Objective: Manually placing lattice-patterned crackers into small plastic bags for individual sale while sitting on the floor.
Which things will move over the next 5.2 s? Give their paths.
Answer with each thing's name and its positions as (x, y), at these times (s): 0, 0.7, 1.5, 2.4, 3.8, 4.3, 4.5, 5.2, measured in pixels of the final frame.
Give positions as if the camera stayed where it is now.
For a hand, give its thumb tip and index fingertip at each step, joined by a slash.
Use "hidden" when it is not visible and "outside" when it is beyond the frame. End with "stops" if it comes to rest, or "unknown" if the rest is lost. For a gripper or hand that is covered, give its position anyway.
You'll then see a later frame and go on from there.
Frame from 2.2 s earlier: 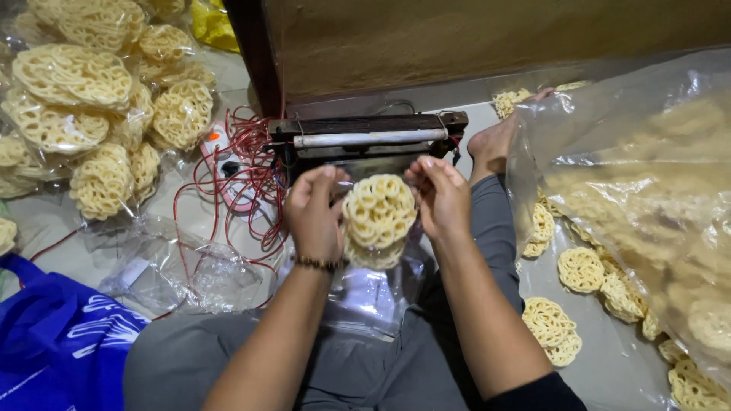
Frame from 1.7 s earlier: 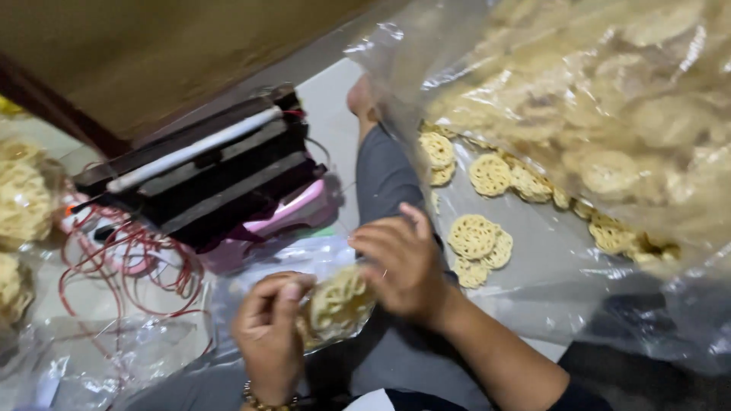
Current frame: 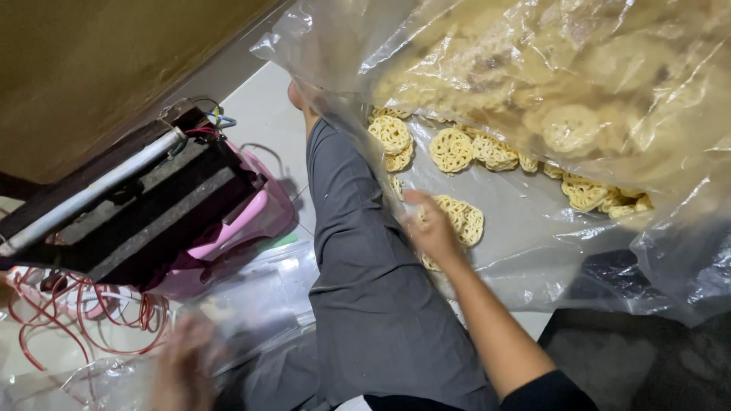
pair of round lattice crackers: (457, 221) (474, 213) (467, 210) (319, 382) (294, 313) (236, 353) (240, 348) (230, 370)
small clear plastic bag: hidden hidden hidden (296, 364) outside (242, 406) (237, 407) (258, 380)
left hand: (216, 326)/(224, 308) (255, 302)/(253, 282) (257, 314)/(239, 293) (244, 364)/(285, 349) (205, 408)/(201, 349) (201, 386)/(202, 367) (196, 385)/(192, 358) (238, 390)/(233, 338)
right hand: (404, 219)/(404, 199) (479, 220)/(496, 209) (478, 204)/(484, 206) (364, 354)/(340, 336) (333, 299)/(316, 273) (289, 361)/(281, 329) (291, 353)/(275, 333) (302, 363)/(251, 376)

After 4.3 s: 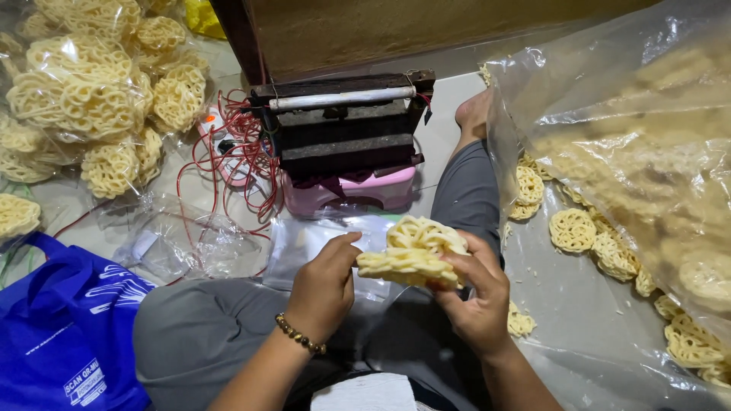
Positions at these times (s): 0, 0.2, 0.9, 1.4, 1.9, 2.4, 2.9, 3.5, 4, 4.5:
pair of round lattice crackers: (413, 253) (407, 254) (401, 264) (392, 321) (388, 300) (372, 314) (379, 324) (384, 264) (371, 261) (355, 151)
small clear plastic bag: (371, 299) (368, 298) (389, 289) (379, 323) (385, 303) (372, 316) (381, 322) (385, 265) (372, 261) (354, 147)
left hand: (347, 268)/(360, 254) (346, 265)/(356, 244) (372, 287)/(386, 249) (366, 305)/(365, 246) (365, 317)/(362, 296) (367, 306)/(370, 280) (369, 309)/(374, 266) (340, 268)/(337, 266) (331, 249)/(334, 239) (305, 109)/(308, 113)
right hand: (429, 287)/(437, 260) (421, 285)/(425, 262) (437, 294)/(412, 277) (426, 303)/(403, 286) (412, 269)/(412, 251) (402, 296)/(400, 288) (435, 279)/(427, 266) (445, 270)/(451, 271) (424, 258)/(416, 249) (398, 98)/(398, 101)

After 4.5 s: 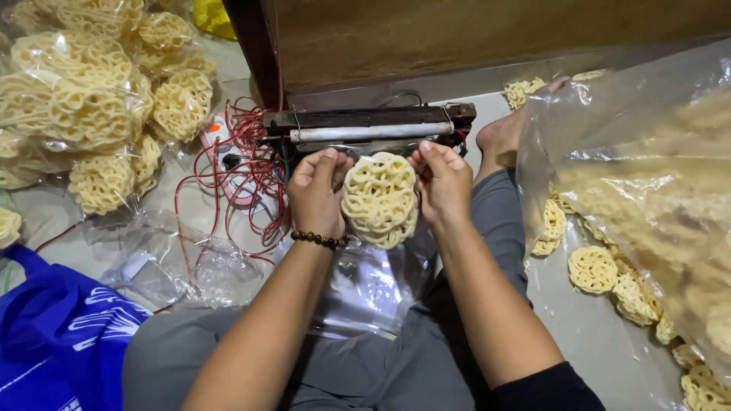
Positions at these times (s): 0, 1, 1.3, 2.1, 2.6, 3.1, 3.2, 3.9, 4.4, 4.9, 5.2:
pair of round lattice crackers: (379, 199) (380, 310) (381, 358) (287, 253) hidden hidden hidden hidden hidden hidden hidden
small clear plastic bag: (379, 194) (380, 308) (381, 360) (285, 254) hidden hidden hidden hidden hidden hidden hidden
pair of round lattice crackers: (592, 269) (592, 269) (592, 269) (592, 269) (592, 269) (592, 269) (592, 269) (578, 277) (591, 282) (581, 272) (524, 325)
small clear plastic bag: hidden hidden hidden hidden hidden (375, 317) (443, 368) (369, 365) (312, 335) (307, 375) (371, 399)
left hand: (330, 153)/(332, 156) (369, 283)/(373, 276) (315, 323)/(324, 319) (308, 347)/(303, 316) (333, 334)/(334, 332) (379, 359)/(374, 360) (413, 408)/(417, 390) (350, 358)/(354, 336) (301, 347)/(297, 323) (294, 367)/(294, 326) (358, 366)/(369, 361)
right hand: (429, 144)/(428, 146) (387, 277)/(386, 273) (477, 302)/(466, 306) (390, 365)/(387, 278) (528, 296)/(531, 276) (545, 244)/(547, 214) (541, 244)/(547, 222) (568, 288)/(598, 265) (613, 292)/(611, 287) (599, 285)/(597, 287) (576, 380)/(566, 322)

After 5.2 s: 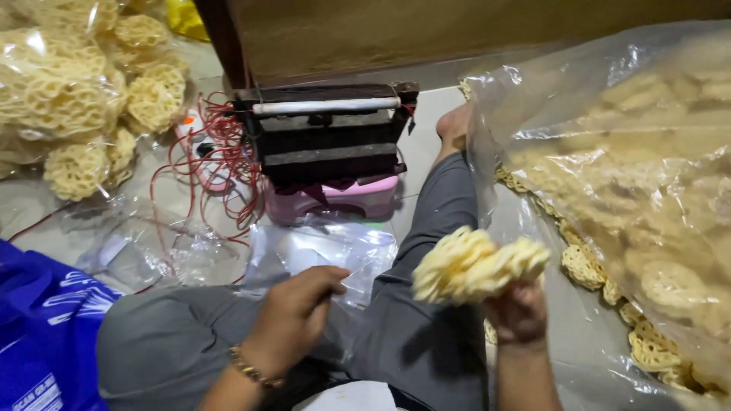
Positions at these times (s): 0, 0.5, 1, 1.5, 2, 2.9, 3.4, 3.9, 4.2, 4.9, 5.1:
pair of round lattice crackers: (477, 267) (378, 329) (379, 348) (374, 304) (361, 296) (364, 382) (367, 335) (359, 283) (353, 305) (350, 180) (346, 178)
small clear plastic bag: (337, 325) (339, 321) (345, 321) (344, 293) (340, 296) (359, 373) (364, 332) (359, 283) (352, 301) (343, 170) (342, 167)
left hand: (325, 299)/(333, 291) (322, 307)/(337, 274) (341, 318)/(357, 285) (343, 320)/(357, 282) (348, 317)/(361, 273) (351, 366)/(367, 328) (347, 337)/(351, 291) (317, 287)/(321, 288) (303, 282)/(317, 267) (297, 127)/(301, 132) (291, 121)/(295, 124)
right hand: (516, 296)/(507, 251) (405, 355)/(376, 325) (406, 388)/(381, 367) (392, 335)/(386, 305) (369, 325)/(373, 286) (386, 337)/(376, 332) (418, 293)/(412, 291) (418, 285)/(419, 292) (418, 290)/(407, 284) (386, 122)/(385, 124) (382, 118)/(381, 119)

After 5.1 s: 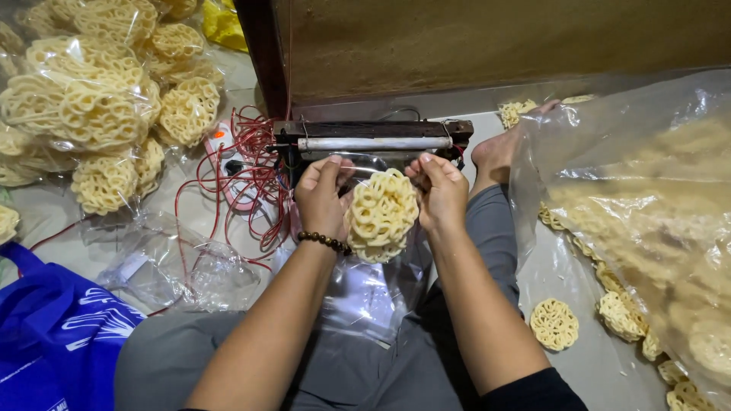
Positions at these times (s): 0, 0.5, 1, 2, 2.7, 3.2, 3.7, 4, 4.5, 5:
pair of round lattice crackers: (382, 213) (383, 215) (396, 333) (106, 134) hidden hidden hidden hidden hidden hidden
small clear plastic bag: (382, 208) (383, 209) (396, 333) (114, 146) hidden hidden hidden hidden hidden hidden
round lattice cracker: (554, 324) (554, 324) (554, 324) (554, 324) (548, 318) (531, 295) stops
pair of round lattice crackers: (619, 315) (619, 315) (619, 315) (619, 315) (619, 315) (621, 308) (623, 327) (613, 321) (628, 343) (579, 313)
small clear plastic bag: hidden hidden hidden hidden hidden (328, 291) (368, 319) (370, 323) (353, 330) (351, 350)
left hand: (335, 159)/(338, 161) (336, 160)/(338, 162) (372, 305)/(375, 297) (220, 331)/(223, 303) (332, 293)/(332, 264) (310, 286)/(297, 269) (352, 291)/(358, 285) (353, 307)/(350, 293) (313, 298)/(313, 294) (310, 315)/(322, 313)
right hand: (428, 157)/(426, 158) (432, 158)/(430, 157) (430, 293)/(424, 297) (353, 311)/(344, 232) (566, 326)/(567, 322) (605, 324)/(632, 297) (584, 347)/(584, 319) (614, 323)/(636, 318) (632, 354)/(636, 347) (588, 324)/(586, 331)

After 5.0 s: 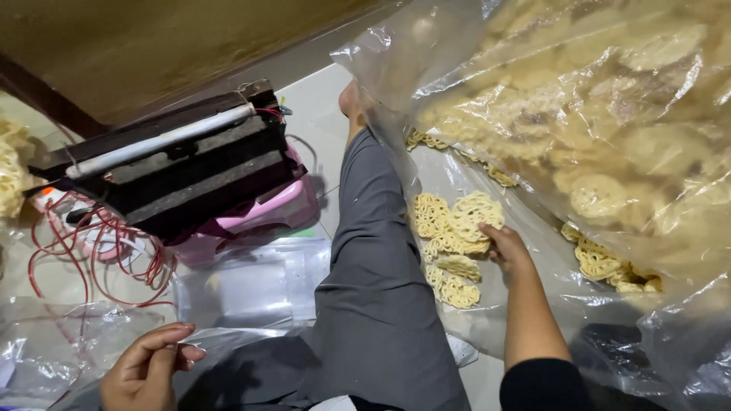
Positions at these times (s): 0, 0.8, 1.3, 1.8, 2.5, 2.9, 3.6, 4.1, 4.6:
pair of round lattice crackers: (474, 219) (259, 310) (232, 351) outside (239, 405) outside (230, 363) (207, 303) (205, 204)
small clear plastic bag: (234, 360) (247, 354) (243, 357) outside (253, 395) (251, 398) (248, 354) (219, 300) (209, 199)
left hand: (169, 346)/(182, 338) (240, 363)/(232, 322) (231, 363)/(219, 314) outside/(276, 382) (243, 402)/(233, 346) (223, 407)/(231, 355) (181, 374)/(181, 366) (163, 324)/(162, 319) (122, 171)/(130, 172)
right hand: (486, 225)/(487, 232) (280, 343)/(268, 300) (268, 381)/(237, 354) (295, 368)/(280, 361) (301, 328)/(294, 326) (300, 335)/(291, 332) (331, 321)/(320, 321) (294, 283)/(272, 282) (240, 127)/(243, 130)

